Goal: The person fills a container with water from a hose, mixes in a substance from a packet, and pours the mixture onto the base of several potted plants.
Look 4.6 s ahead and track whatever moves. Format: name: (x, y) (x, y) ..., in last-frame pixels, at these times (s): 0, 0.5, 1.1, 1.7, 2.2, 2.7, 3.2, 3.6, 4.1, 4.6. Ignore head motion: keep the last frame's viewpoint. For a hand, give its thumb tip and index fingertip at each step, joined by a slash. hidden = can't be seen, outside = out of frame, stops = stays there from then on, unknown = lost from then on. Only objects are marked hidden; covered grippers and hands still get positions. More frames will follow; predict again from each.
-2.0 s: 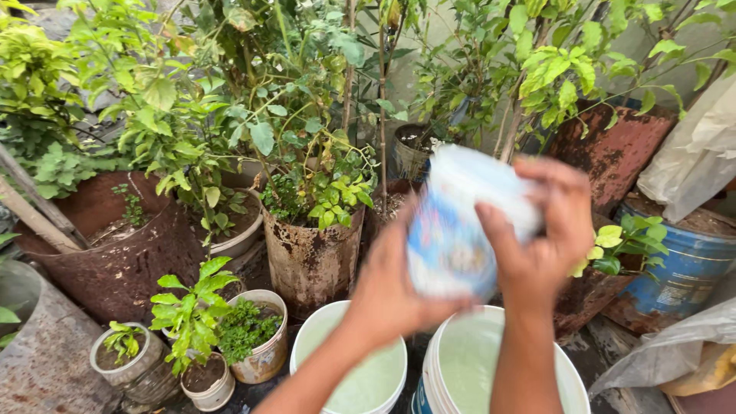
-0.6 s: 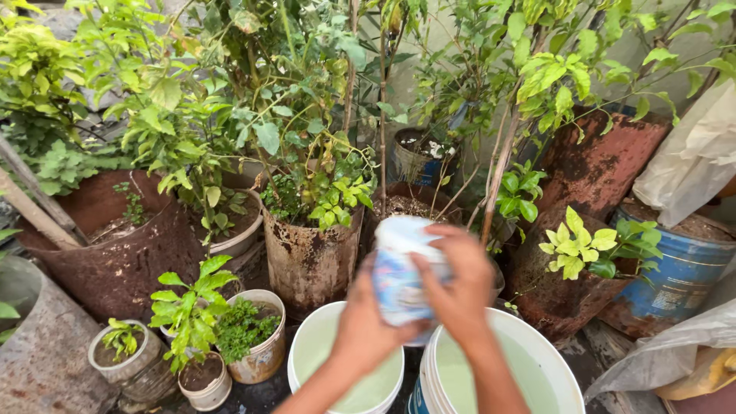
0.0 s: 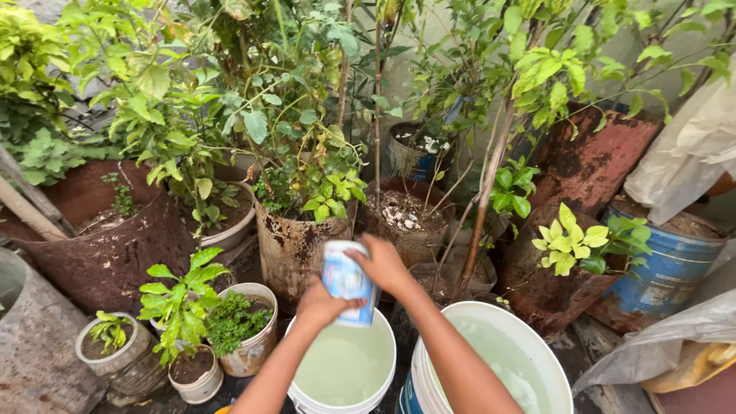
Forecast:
small white plastic tub with blue and purple label: (348, 283) (472, 317) (478, 376) (582, 324) (483, 267) (547, 213) (512, 311) (660, 335) (525, 327) (482, 338)
left hand: (363, 302)/(317, 273) (479, 354)/(439, 289) (488, 394)/(456, 351) (584, 396)/(529, 289) (494, 309)/(448, 248) (567, 261)/(503, 196) (531, 353)/(471, 290) outside/(573, 300) (547, 375)/(481, 311) (501, 366)/(445, 331)
right hand: (346, 250)/(359, 240) (486, 295)/(490, 295) (489, 345)/(494, 348) (602, 326)/(614, 314) (502, 257)/(508, 249) (583, 189)/(588, 171) (528, 292)/(531, 280) (706, 319)/(716, 314) (539, 293)/(542, 282) (483, 302)/(487, 295)

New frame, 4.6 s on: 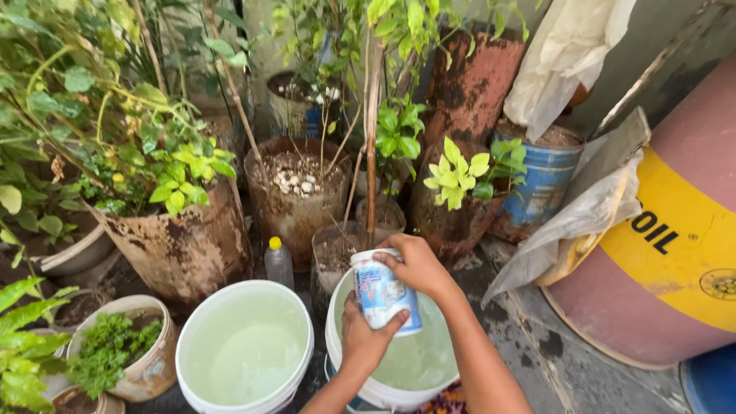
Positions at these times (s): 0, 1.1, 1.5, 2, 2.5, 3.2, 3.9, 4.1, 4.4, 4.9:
small white plastic tub with blue and purple label: (385, 292) (438, 233) (448, 174) (419, 254) (401, 300) (405, 304) (357, 282) (299, 284) (249, 290) (14, 253)
left hand: (406, 315)/(351, 293) (442, 307)/(387, 244) (425, 175)/(420, 154) (397, 288)/(382, 267) (398, 331)/(360, 284) (403, 341)/(367, 299) (370, 325)/(320, 269) (317, 322)/(260, 255) (232, 345)/(195, 264) (64, 292)/outside
right hand: (379, 257)/(383, 248) (486, 195)/(474, 195) (469, 163)/(451, 160) (440, 211)/(429, 223) (422, 265)/(422, 272) (411, 273)/(415, 271) (359, 269)/(364, 256) (302, 282)/(308, 264) (249, 274)/(251, 257) outside

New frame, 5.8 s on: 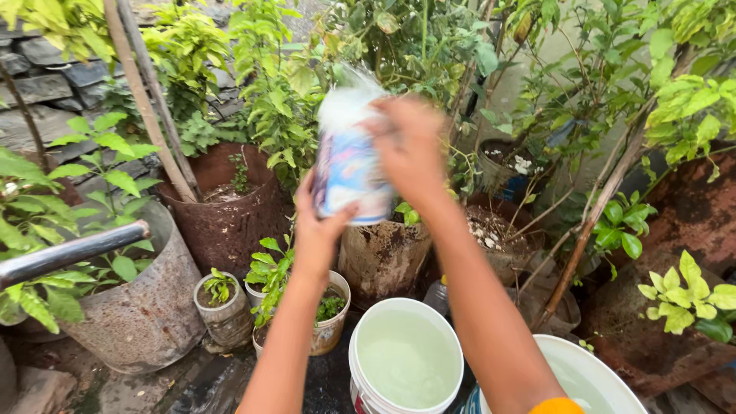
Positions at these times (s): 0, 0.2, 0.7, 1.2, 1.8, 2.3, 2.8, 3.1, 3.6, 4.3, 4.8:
small white plastic tub with blue and purple label: (354, 163) (339, 231) (480, 202) (394, 288) (540, 347) outside (576, 406) (573, 363) (500, 277) (360, 235) (484, 206)
left hand: (355, 204)/(316, 169) (341, 250)/(321, 239) (450, 302)/(390, 209) (405, 304)/(390, 311) (547, 382)/(500, 332) outside/(528, 387) outside/(533, 376) (578, 413)/(534, 331) (474, 340)/(445, 243) (344, 287)/(315, 253) (386, 297)/(359, 229)
right hand: (372, 126)/(376, 110) (337, 197)/(345, 187) (473, 224)/(499, 203) (382, 263)/(396, 245) (557, 328)/(571, 327) (575, 395)/(579, 405) (588, 388)/(601, 392) (591, 367)/(612, 364) (465, 311)/(583, 259) (341, 234)/(392, 177) (424, 252)/(572, 196)

